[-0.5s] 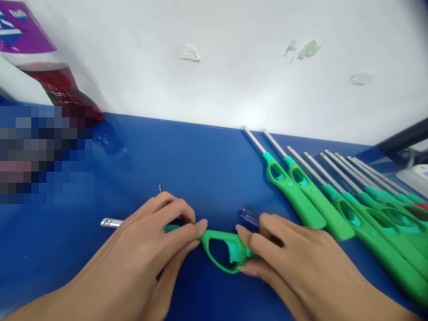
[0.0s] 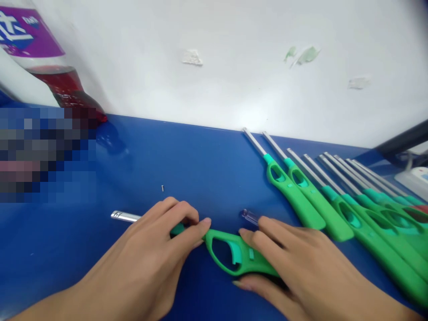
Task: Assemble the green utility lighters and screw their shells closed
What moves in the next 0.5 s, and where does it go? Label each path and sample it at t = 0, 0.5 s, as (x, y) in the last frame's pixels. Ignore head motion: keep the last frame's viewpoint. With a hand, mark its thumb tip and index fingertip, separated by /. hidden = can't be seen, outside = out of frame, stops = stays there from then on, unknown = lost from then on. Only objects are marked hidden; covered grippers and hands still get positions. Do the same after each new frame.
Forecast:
left hand: (180, 229)/(213, 229) (178, 238)/(222, 227)
right hand: (247, 271)/(244, 245) (252, 263)/(251, 241)

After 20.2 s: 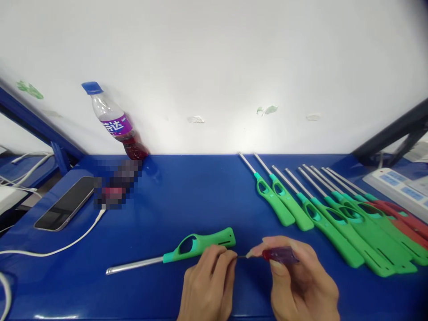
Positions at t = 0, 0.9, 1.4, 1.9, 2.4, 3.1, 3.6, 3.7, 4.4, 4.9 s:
screwdriver with purple and red handle: (268, 255) (243, 227) (241, 227) (229, 231) (233, 236) (240, 234) (235, 238) (232, 238) (235, 236) (239, 234)
left hand: (229, 258)/(237, 254) (225, 235)/(232, 235) (225, 235)/(231, 233) (222, 242)/(232, 236) (223, 240)/(232, 233) (225, 246)/(233, 235) (223, 244)/(232, 236) (222, 245)/(232, 238) (225, 244)/(234, 235) (226, 246)/(233, 235)
right hand: (270, 253)/(285, 241) (249, 230)/(243, 218) (247, 229)/(233, 218) (236, 230)/(224, 223) (242, 237)/(227, 229) (244, 230)/(235, 214) (244, 236)/(220, 223) (241, 234)/(219, 223) (245, 237)/(226, 224) (250, 232)/(240, 215)

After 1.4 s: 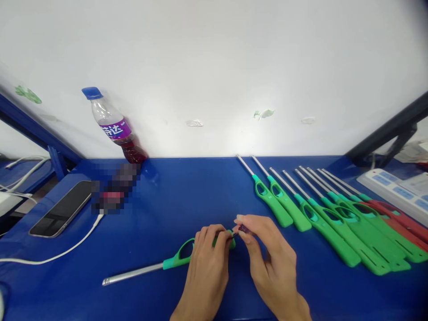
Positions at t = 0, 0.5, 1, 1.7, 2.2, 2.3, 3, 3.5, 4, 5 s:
green utility lighter: (179, 257) (178, 259) (178, 259) (178, 258) (178, 258) (178, 258) (178, 258) (178, 258) (178, 258) (195, 212)
screwdriver with purple and red handle: (241, 229) (229, 233) (233, 238) (240, 236) (236, 240) (233, 240) (235, 238) (240, 236) (243, 236) (251, 182)
left hand: (225, 238)/(231, 235) (222, 245)/(232, 239) (223, 243)/(232, 235) (225, 249)/(233, 237) (224, 247)/(232, 238) (222, 248)/(232, 240) (226, 247)/(234, 238) (226, 248)/(233, 238) (226, 247)/(233, 236) (238, 212)/(234, 199)
right hand: (247, 231)/(234, 220) (236, 233)/(224, 226) (242, 239)/(228, 231) (244, 232)/(236, 216) (245, 237)/(221, 225) (242, 236)/(219, 225) (246, 239)/(227, 226) (250, 234)/(240, 217) (244, 234)/(235, 224) (237, 184)/(241, 169)

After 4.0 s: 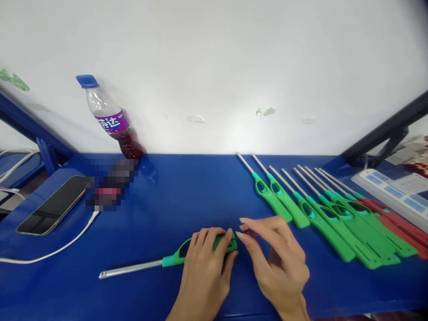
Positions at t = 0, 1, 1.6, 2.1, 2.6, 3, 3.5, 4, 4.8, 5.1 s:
green utility lighter: (178, 256) (194, 209) (194, 211) (194, 209) (194, 209) (194, 210) (193, 201) (195, 193) (242, 187) (243, 193)
screwdriver with purple and red handle: (247, 233) (254, 179) (237, 193) (240, 195) (242, 190) (247, 185) (252, 199) (236, 213) (239, 220) (240, 224)
left hand: (227, 244)/(234, 233) (237, 209)/(234, 197) (237, 209)/(232, 203) (234, 206)/(236, 202) (234, 207)/(236, 202) (236, 207)/(235, 200) (235, 204)/(233, 196) (242, 211)/(233, 206) (238, 227)/(256, 231) (251, 243)/(249, 202)
right hand: (247, 231)/(240, 220) (239, 181)/(244, 166) (241, 189)/(236, 182) (244, 189)/(237, 182) (248, 186)/(237, 178) (247, 182)/(241, 175) (250, 177)/(242, 176) (234, 183)/(233, 193) (238, 175)/(230, 184) (240, 173)/(232, 189)

